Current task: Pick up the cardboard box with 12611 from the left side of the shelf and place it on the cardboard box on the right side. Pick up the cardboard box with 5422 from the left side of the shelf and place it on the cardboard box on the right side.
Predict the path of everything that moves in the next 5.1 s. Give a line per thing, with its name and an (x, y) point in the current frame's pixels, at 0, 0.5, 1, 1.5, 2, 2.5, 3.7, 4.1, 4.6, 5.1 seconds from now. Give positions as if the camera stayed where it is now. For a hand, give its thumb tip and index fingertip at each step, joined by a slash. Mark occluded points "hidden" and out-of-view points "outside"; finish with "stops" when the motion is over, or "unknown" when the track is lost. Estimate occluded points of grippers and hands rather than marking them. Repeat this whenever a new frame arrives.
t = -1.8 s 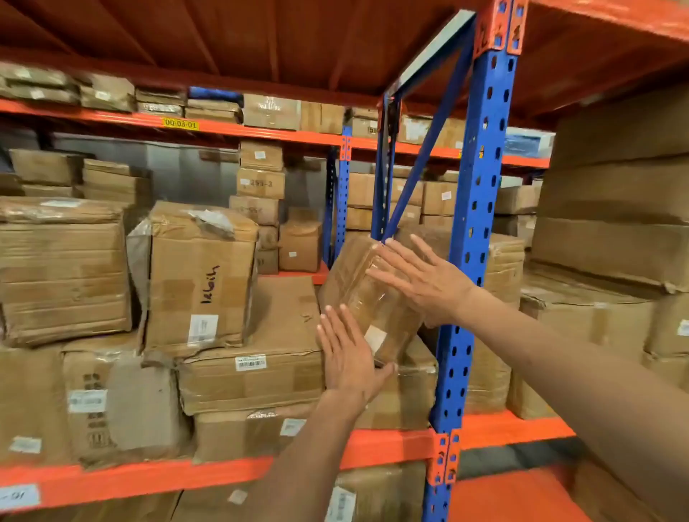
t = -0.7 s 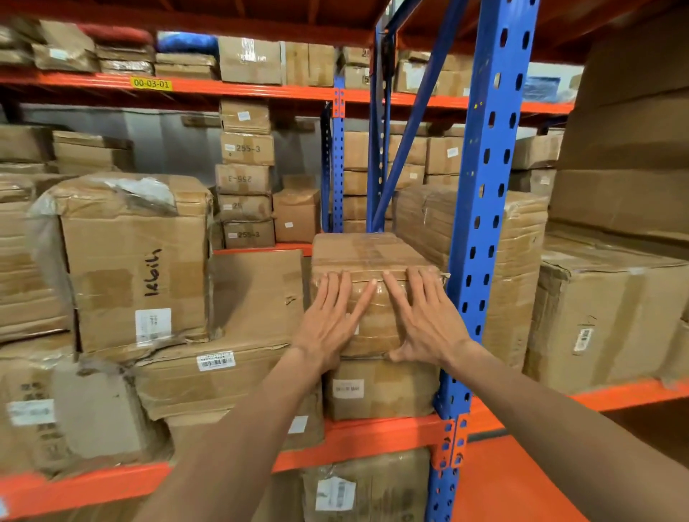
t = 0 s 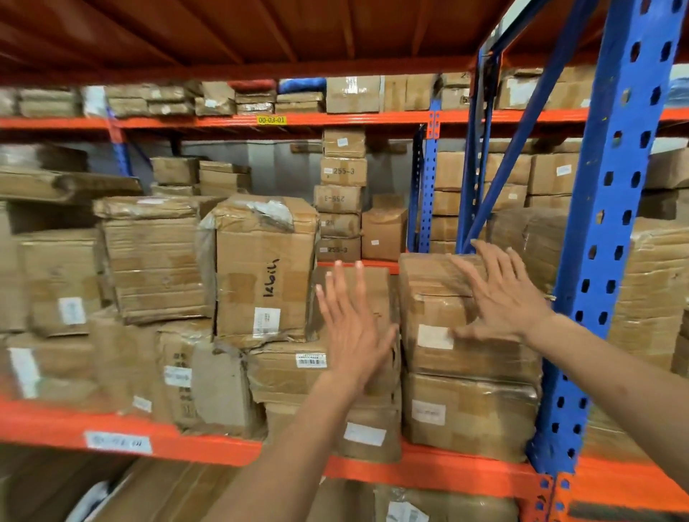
cardboard box marked 12611 (lebih): (265, 269) (264, 266) (267, 259) (340, 243) (485, 253) (482, 250) (491, 244) stops
creased taped cardboard box: (156, 258) (156, 258) (156, 258) (156, 258) (156, 258) (156, 258) (156, 258) (194, 250) (204, 250) (275, 258)
left hand: (400, 325)/(351, 264) (333, 319)/(225, 304) (296, 330)/(229, 264) (336, 302)/(315, 208) (444, 301)/(477, 205) (448, 306)/(473, 210) (226, 263)/(133, 242) (214, 274)/(101, 267) (192, 290)/(114, 236) (223, 308)/(205, 222)
right hand: (446, 334)/(450, 250) (299, 254)/(208, 253) (301, 256)/(227, 222) (375, 240)/(346, 183) (515, 311)/(527, 204) (504, 314)/(515, 209) (290, 270)/(245, 205) (185, 236)/(95, 230) (179, 237)/(108, 212) (262, 302)/(247, 216)

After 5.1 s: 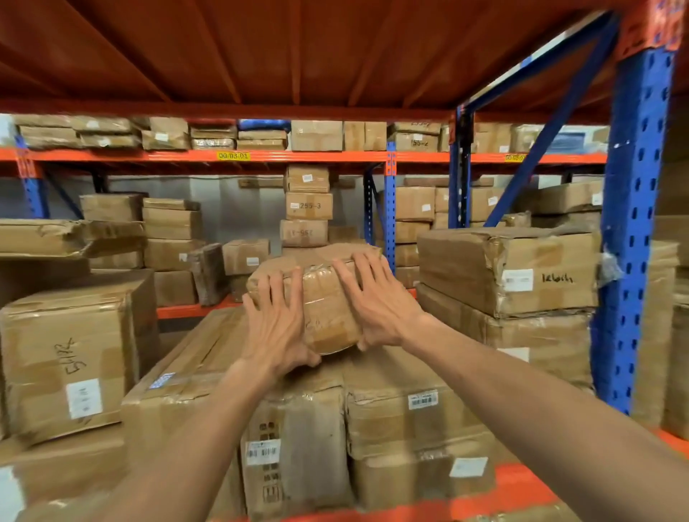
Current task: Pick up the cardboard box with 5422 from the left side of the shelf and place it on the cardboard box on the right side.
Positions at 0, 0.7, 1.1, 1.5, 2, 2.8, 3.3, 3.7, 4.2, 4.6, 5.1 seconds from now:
creased taped cardboard box: (318, 299) (404, 317) (405, 317) (415, 310) stops
cardboard box marked 5422: (78, 355) (78, 355) (78, 355) (78, 355) (78, 355) (78, 349) (134, 325) (196, 307) (316, 329) (312, 333) (318, 329)
left hand: (322, 360)/(294, 268) (429, 391)/(421, 292) (427, 389)/(419, 294) (366, 383)/(311, 300) (110, 370)/outside (132, 369)/(4, 350) (139, 382)/(84, 296) (197, 367)/(172, 269) (305, 407)/(300, 299) stops
right hand: (362, 347)/(340, 258) (468, 384)/(471, 288) (467, 386)/(474, 290) (424, 371)/(437, 281) (180, 344)/(134, 281) (98, 317)/outside (176, 367)/(144, 277) (234, 354)/(224, 255) (338, 401)/(357, 301) (330, 398)/(347, 301) (326, 396)/(340, 304)

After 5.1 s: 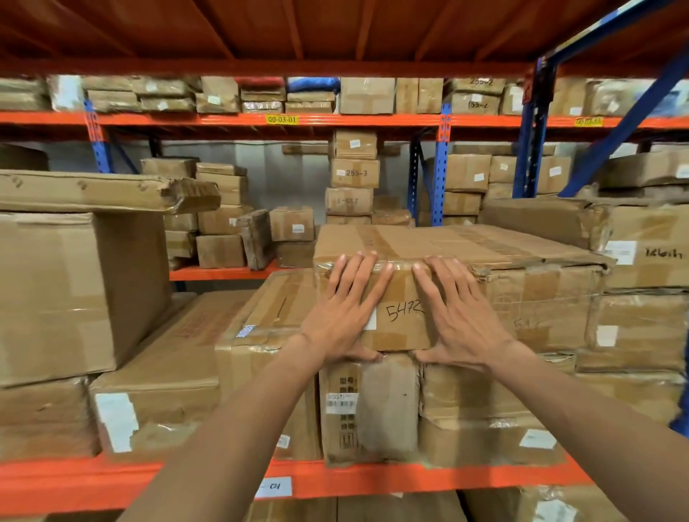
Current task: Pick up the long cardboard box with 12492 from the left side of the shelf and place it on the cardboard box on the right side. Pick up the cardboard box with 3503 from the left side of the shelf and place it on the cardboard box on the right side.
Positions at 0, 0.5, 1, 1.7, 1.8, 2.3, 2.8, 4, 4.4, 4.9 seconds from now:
cardboard box marked 5422: (393, 293) (377, 283) stops
long flat cardboard box marked 12492: (108, 193) (108, 193) (116, 203) (130, 204) (122, 203) (162, 206) (368, 194) (485, 234) (478, 222) (478, 222)
left hand: (380, 362)/(383, 266) (182, 211)/(175, 150) (99, 230)/(103, 176) (27, 222)/(6, 172) (8, 219)/outside (40, 187)/(32, 166) (310, 173)/(302, 155) (499, 246)/(493, 219) (417, 273)/(390, 216) (89, 286)/outside
right hand: (406, 357)/(420, 269) (280, 264)/(289, 234) (180, 248)/(182, 184) (79, 218)/(123, 181) (55, 204)/(125, 167) (114, 199)/(138, 176) (374, 189)/(383, 160) (552, 250)/(587, 212) (491, 233)/(516, 191) (120, 246)/(129, 203)

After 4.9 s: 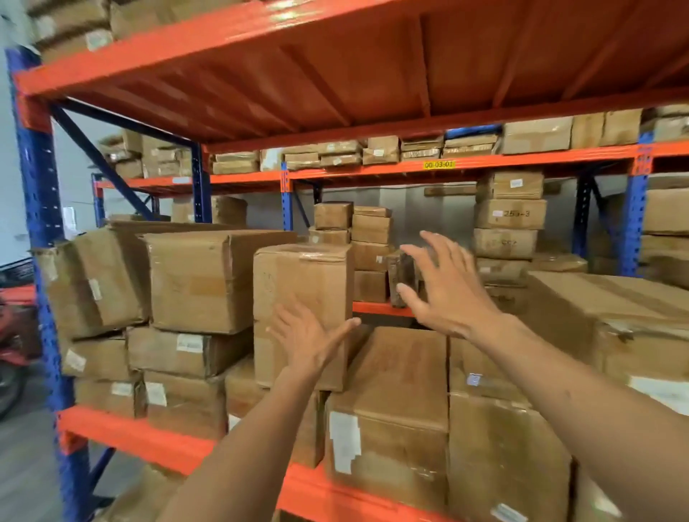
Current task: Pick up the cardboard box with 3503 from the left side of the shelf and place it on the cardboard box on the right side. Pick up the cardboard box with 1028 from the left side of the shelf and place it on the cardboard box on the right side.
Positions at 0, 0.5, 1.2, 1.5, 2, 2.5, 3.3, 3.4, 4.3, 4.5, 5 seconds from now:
cardboard box marked 3503: (305, 312) (309, 319) (325, 312) (354, 320) (376, 327) (371, 331) (373, 343) (374, 339) (322, 326) stops
cardboard box marked 1028: (205, 280) (205, 280) (205, 280) (205, 280) (205, 280) (205, 280) (205, 280) (205, 280) (205, 280) (201, 281) (219, 283)
left hand: (358, 316)/(284, 289) (300, 301)/(265, 234) (316, 297)/(317, 240) (347, 291)/(369, 244) (369, 324)/(370, 252) (327, 318)/(311, 305) (328, 338)/(326, 301) (329, 336)/(328, 300) (194, 265)/(171, 234) (188, 293)/(157, 244) (186, 301)/(157, 274)
right hand: (401, 286)/(405, 248) (290, 275)/(301, 239) (327, 274)/(347, 254) (369, 276)/(393, 266) (413, 319)/(449, 310) (383, 299)/(405, 279) (395, 343)/(413, 304) (397, 347)/(411, 301) (246, 244)/(275, 226) (173, 245)/(203, 218) (202, 259)/(227, 241)

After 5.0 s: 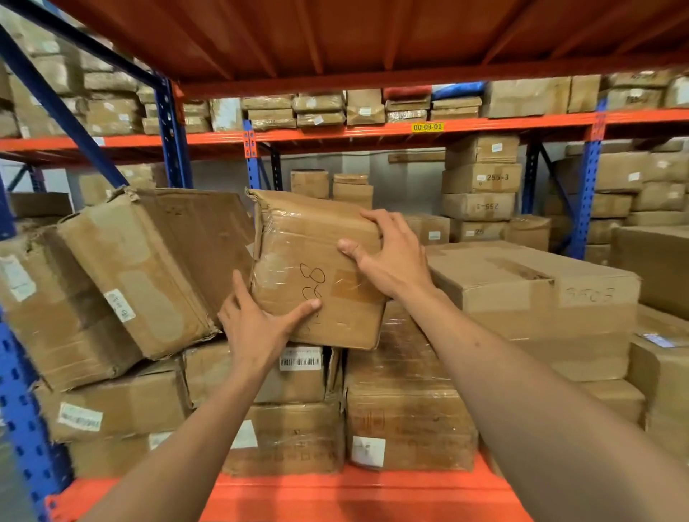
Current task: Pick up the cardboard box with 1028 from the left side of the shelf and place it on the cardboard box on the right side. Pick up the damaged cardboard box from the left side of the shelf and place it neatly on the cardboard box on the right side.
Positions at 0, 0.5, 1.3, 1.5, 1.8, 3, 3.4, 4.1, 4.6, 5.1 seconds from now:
cardboard box marked 1028: (321, 271) (350, 267) (393, 320) (392, 319) (395, 323) (393, 305) stops
worn cardboard box with peeled patches: (156, 269) (156, 269) (156, 269) (156, 269) (156, 269) (238, 292) (237, 295) (232, 288) (173, 301) (173, 301)
damaged cardboard box with torn white label: (59, 310) (59, 310) (59, 310) (59, 310) (59, 310) (59, 310) (59, 310) (59, 310) outside outside
left hand: (319, 302)/(237, 268) (339, 291)/(288, 248) (364, 319)/(370, 258) (364, 317)/(371, 258) (327, 270)/(290, 215) (223, 361)/(217, 273) (213, 341)/(211, 259) (214, 332)/(218, 271) (113, 317)/(8, 275) (107, 352)/(57, 260)
right hand: (343, 238)/(363, 210) (387, 249)/(412, 244) (403, 253)/(406, 247) (406, 259)/(411, 261) (385, 246)/(399, 264) (272, 308)/(307, 284) (250, 318)/(270, 256) (242, 302)/(281, 270) (83, 265)/(40, 196) (80, 276)/(139, 250)

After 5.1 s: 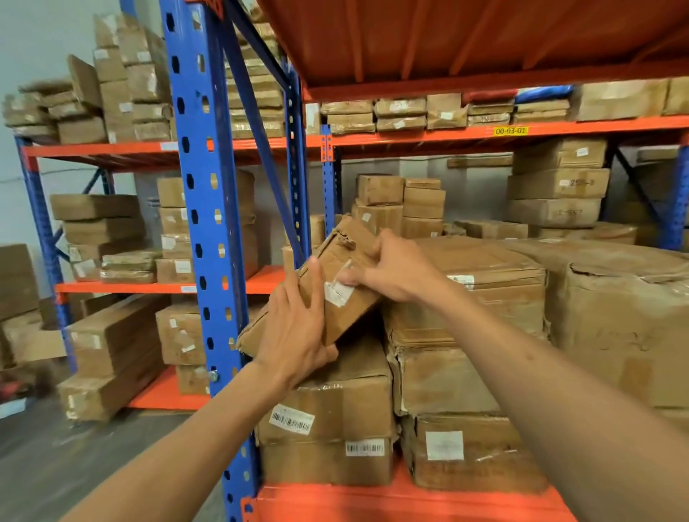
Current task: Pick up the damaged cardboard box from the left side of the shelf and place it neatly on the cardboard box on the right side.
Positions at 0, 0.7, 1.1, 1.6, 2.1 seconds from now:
damaged cardboard box with torn white label: (318, 293) (325, 300) (324, 311) (320, 326) (321, 324)
left hand: (338, 354)/(311, 258) (332, 366)/(325, 270) (323, 352)/(368, 284) (321, 375)/(325, 293) (321, 372)/(317, 307)
right hand: (338, 275)/(369, 249) (404, 306)/(416, 273) (414, 305)/(427, 283) (355, 361)/(347, 299) (344, 343)/(356, 310)

